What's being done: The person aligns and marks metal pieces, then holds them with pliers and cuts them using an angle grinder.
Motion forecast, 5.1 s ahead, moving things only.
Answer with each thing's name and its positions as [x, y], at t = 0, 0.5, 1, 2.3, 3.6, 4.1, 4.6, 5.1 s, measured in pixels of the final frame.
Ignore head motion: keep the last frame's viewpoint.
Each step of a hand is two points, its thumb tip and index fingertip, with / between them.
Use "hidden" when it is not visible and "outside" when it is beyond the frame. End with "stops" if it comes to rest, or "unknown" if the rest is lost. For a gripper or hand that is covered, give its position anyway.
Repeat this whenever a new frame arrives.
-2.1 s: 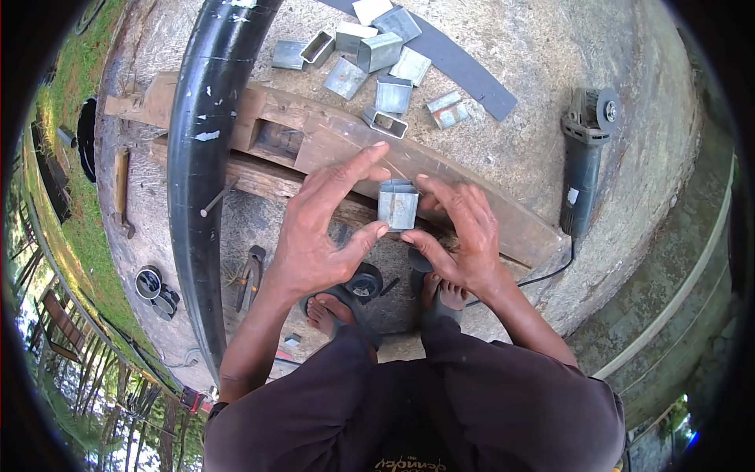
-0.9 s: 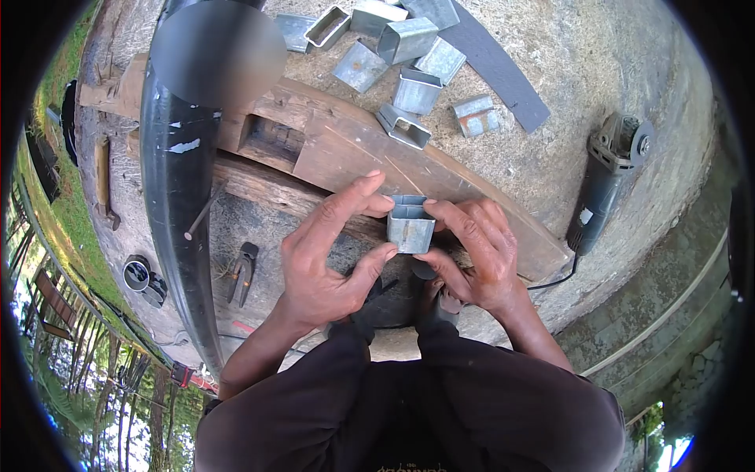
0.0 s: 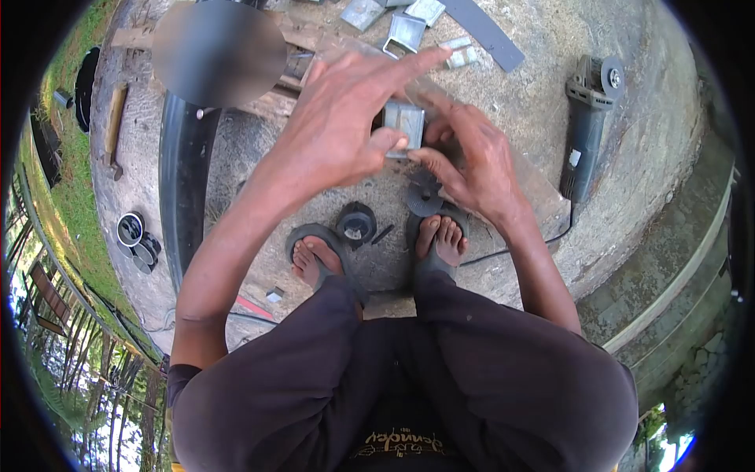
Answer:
short galvanized rectangular tube piece: [403, 123] [414, 110] [418, 106] [418, 106] [409, 110] [326, 107] [298, 185] [297, 183]
short galvanized rectangular tube piece: [399, 153] [381, 185] [381, 185] [381, 185] [381, 185] [381, 185] [384, 145] [391, 117]
left hand: [394, 133]/[452, 54] [392, 127]/[423, 44] [376, 112]/[412, 37] [383, 108]/[401, 35] [400, 138]/[424, 74] [328, 154]/[312, 101] [305, 206]/[291, 182] [253, 225]/[236, 227]
right hand: [416, 154]/[425, 95] [383, 264]/[367, 250] [386, 253]/[381, 245] [396, 168]/[401, 168] [428, 169]/[447, 140] [418, 151]/[429, 109] [410, 150]/[394, 96] [457, 141]/[446, 79]

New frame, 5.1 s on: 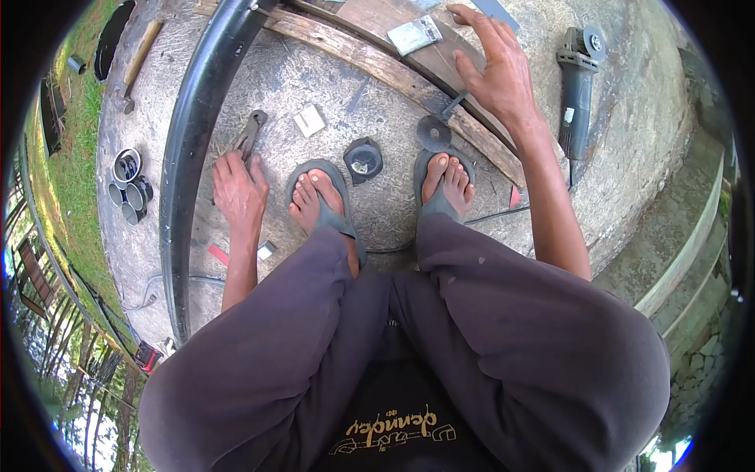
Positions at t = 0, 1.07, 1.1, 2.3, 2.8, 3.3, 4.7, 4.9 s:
short galvanized rectangular tube piece: [414, 35] [415, 34] [415, 35] [418, 34] [410, 32] [404, 32] [375, 8] [375, 8]
long pliers with orange and black handles: [247, 139] [357, 85] [358, 84] [367, 70] [361, 70] [350, 67] [306, 83] [306, 83]
corded angle grinder: [577, 88] [577, 88] [577, 88] [577, 88] [577, 88] [579, 86] [495, 61] [493, 69]
left hand: [258, 158]/[240, 158] [357, 108]/[354, 95] [357, 105]/[354, 93] [357, 91]/[345, 88] [371, 95]/[350, 86] [356, 102]/[338, 70] [472, 225]/[482, 195] [479, 222]/[486, 191]
right hand: [467, 59]/[459, 8] [341, 139]/[342, 105] [342, 137]/[343, 105] [354, 138]/[356, 100] [578, 88]/[613, 98] [557, 91]/[588, 90] [502, 49]/[451, 30] [582, 67]/[474, 24]

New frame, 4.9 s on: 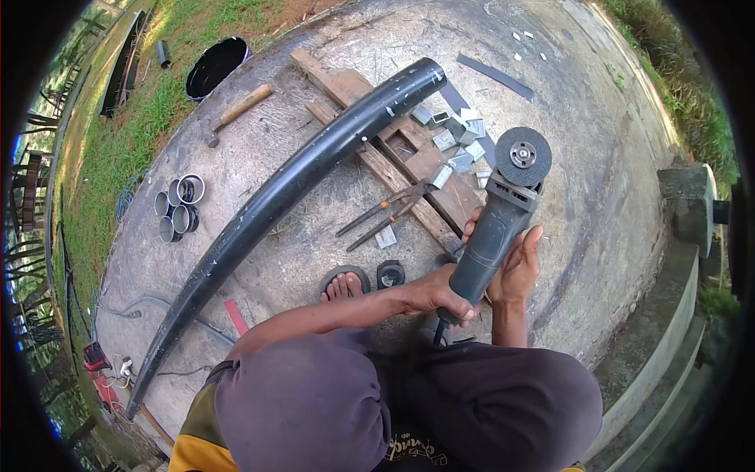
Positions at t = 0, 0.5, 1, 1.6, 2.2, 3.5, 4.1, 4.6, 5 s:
short galvanized rectangular tube piece: [441, 176] [441, 176] [441, 176] [455, 191] stops
long pliers with orange and black handles: [389, 210] [389, 210] [395, 208] [413, 207] [411, 206] [415, 207] stops
corded angle grinder: [495, 228] [508, 243] [532, 255] [520, 238] [512, 225] [508, 221] stops
left hand: [474, 317]/[479, 303] [472, 322]/[477, 303] [385, 231]/[374, 217] [382, 226]/[395, 205] [386, 218]/[378, 213] [379, 222]/[378, 217] [379, 224]/[378, 219] [384, 227]/[381, 222] [382, 229]/[380, 225]
right hand: [544, 225]/[491, 198] [532, 238]/[500, 218] [526, 247]/[532, 238] [508, 252]/[529, 210] [504, 239]/[517, 199] stops

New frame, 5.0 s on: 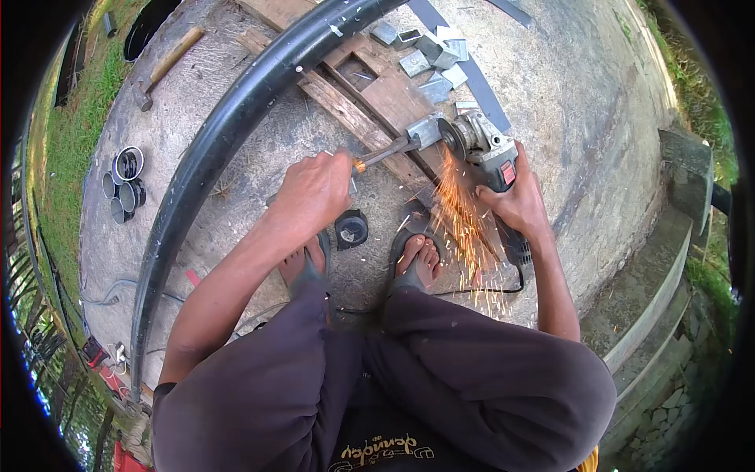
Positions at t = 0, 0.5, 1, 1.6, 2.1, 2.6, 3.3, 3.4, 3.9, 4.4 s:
long pliers with orange and black handles: [373, 158] [373, 162] [374, 164] [374, 166] [375, 166] [371, 155] [387, 176] stops
corded angle grinder: [499, 171] [499, 171] [500, 170] [499, 169] [499, 168] [513, 173] [511, 181] stops
left hand: [333, 180]/[331, 174] [334, 180]/[334, 173] [336, 182]/[335, 175] [335, 184]/[336, 176] [336, 183]/[335, 176] [332, 175]/[332, 161] [354, 195]/[352, 187] [355, 194]/[352, 188] [346, 200]/[351, 186] [355, 195]/[352, 189]
right hand: [485, 189]/[512, 138] [484, 188]/[510, 137] [483, 185]/[510, 133] [484, 186]/[508, 132] [485, 185]/[508, 132] [498, 189]/[520, 136] [497, 199]/[519, 146] stops

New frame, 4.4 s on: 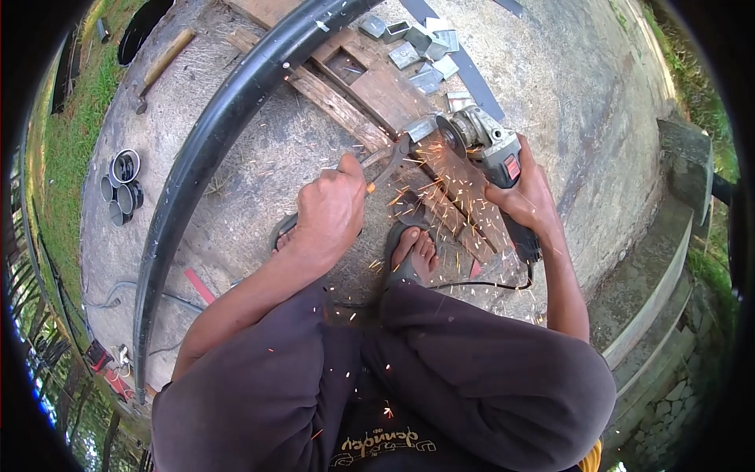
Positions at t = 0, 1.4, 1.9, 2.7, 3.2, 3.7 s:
short galvanized rectangular tube piece: [420, 129] [412, 112] stops
long pliers with orange and black handles: [380, 168] [359, 153] [344, 137] stops
corded angle grinder: [503, 168] [513, 167] [499, 153] [491, 146] stops
left hand: [346, 189]/[343, 182] [356, 179]/[341, 165] [330, 158]/[316, 156] [326, 167]/[307, 164] [330, 167]/[307, 169] [332, 167]/[312, 173]
right hand: [491, 188]/[514, 134] [499, 186]/[518, 130] [488, 173]/[505, 115] [483, 168]/[500, 112] [482, 167]/[497, 109] [481, 169]/[494, 115]

